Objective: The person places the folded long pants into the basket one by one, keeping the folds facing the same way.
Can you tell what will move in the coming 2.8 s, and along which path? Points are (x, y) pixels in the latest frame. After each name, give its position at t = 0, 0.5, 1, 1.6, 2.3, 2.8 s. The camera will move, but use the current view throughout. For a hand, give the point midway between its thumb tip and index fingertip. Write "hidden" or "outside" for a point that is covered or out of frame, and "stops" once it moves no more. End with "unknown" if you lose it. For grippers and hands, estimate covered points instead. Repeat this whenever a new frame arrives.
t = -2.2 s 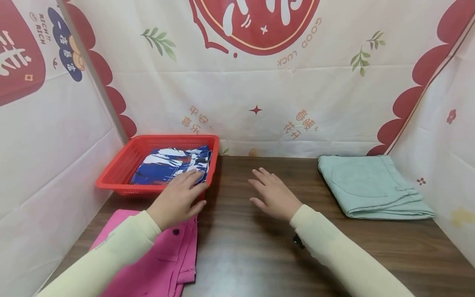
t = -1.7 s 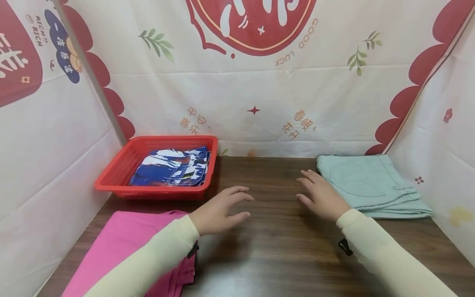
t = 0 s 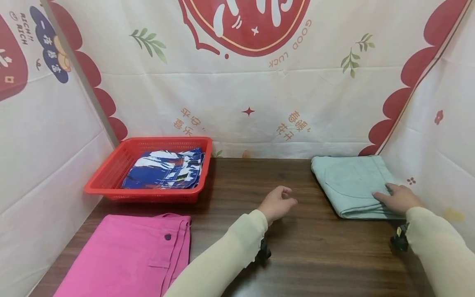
folded mint green pants: (358, 186) (358, 187) (358, 188) (355, 191) (354, 193) (351, 194)
left hand: (303, 196) (309, 190) (326, 185) (330, 187) (331, 190) (328, 192)
right hand: (390, 188) (385, 192) (385, 192) (382, 196) (382, 199) (379, 201)

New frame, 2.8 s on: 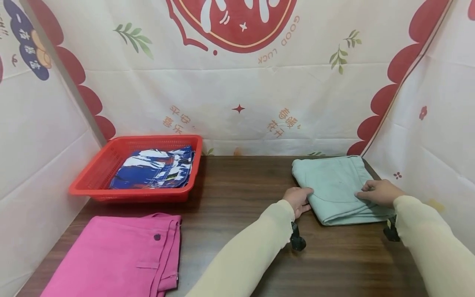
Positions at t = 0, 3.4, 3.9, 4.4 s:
folded mint green pants: (340, 190) (333, 197) stops
left hand: (318, 188) (312, 189) (309, 191) (302, 190)

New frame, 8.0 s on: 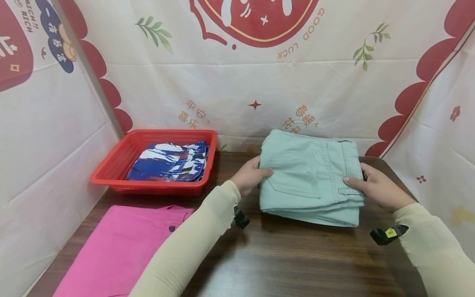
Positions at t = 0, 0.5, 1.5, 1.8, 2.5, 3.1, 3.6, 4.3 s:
folded mint green pants: (311, 177) (309, 175) (304, 169) (302, 168) (297, 166) (290, 164) (284, 163) (280, 160)
left hand: (281, 164) (279, 162) (273, 159) (272, 158) (265, 157) (257, 156) (251, 156) (247, 153)
right hand: (352, 172) (351, 171) (349, 168) (347, 168) (340, 164) (335, 162) (328, 161) (325, 159)

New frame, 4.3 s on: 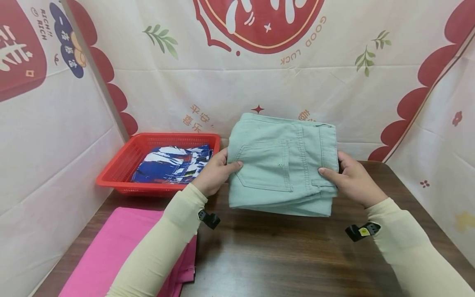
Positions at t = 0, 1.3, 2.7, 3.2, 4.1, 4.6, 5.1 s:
folded mint green pants: (283, 163) (269, 155) (249, 149) (241, 145) (224, 138) (211, 134) (198, 134)
left hand: (250, 156) (237, 149) (220, 143) (213, 139) (197, 131) (184, 128) (172, 127)
right hand: (327, 163) (313, 154) (292, 147) (284, 141) (267, 136) (254, 133) (242, 133)

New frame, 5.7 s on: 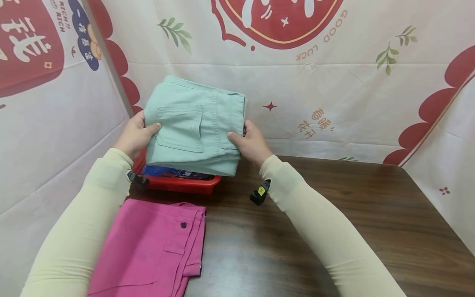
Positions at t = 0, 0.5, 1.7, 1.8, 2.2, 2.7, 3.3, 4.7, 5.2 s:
folded mint green pants: (195, 127) (181, 129) (178, 143) (178, 143) (178, 152) (181, 156) (186, 155) stops
left hand: (167, 118) (154, 119) (153, 133) (154, 135) (155, 141) (157, 154) (176, 168) (178, 171) (185, 168)
right hand: (238, 128) (225, 129) (220, 144) (220, 144) (220, 148) (214, 153) (202, 168) (208, 177) (208, 178)

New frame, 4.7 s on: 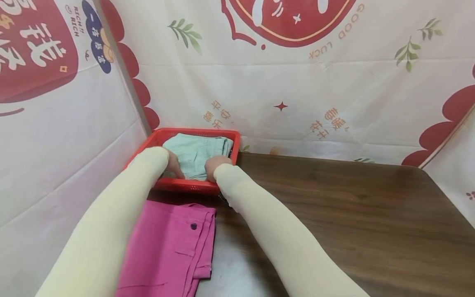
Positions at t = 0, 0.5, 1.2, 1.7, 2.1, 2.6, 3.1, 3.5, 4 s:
left hand: (188, 172) (195, 169) (208, 152) unknown
right hand: (218, 178) (218, 179) (217, 179) (217, 179) (217, 179) (216, 179) (208, 170) (217, 172) (225, 190)

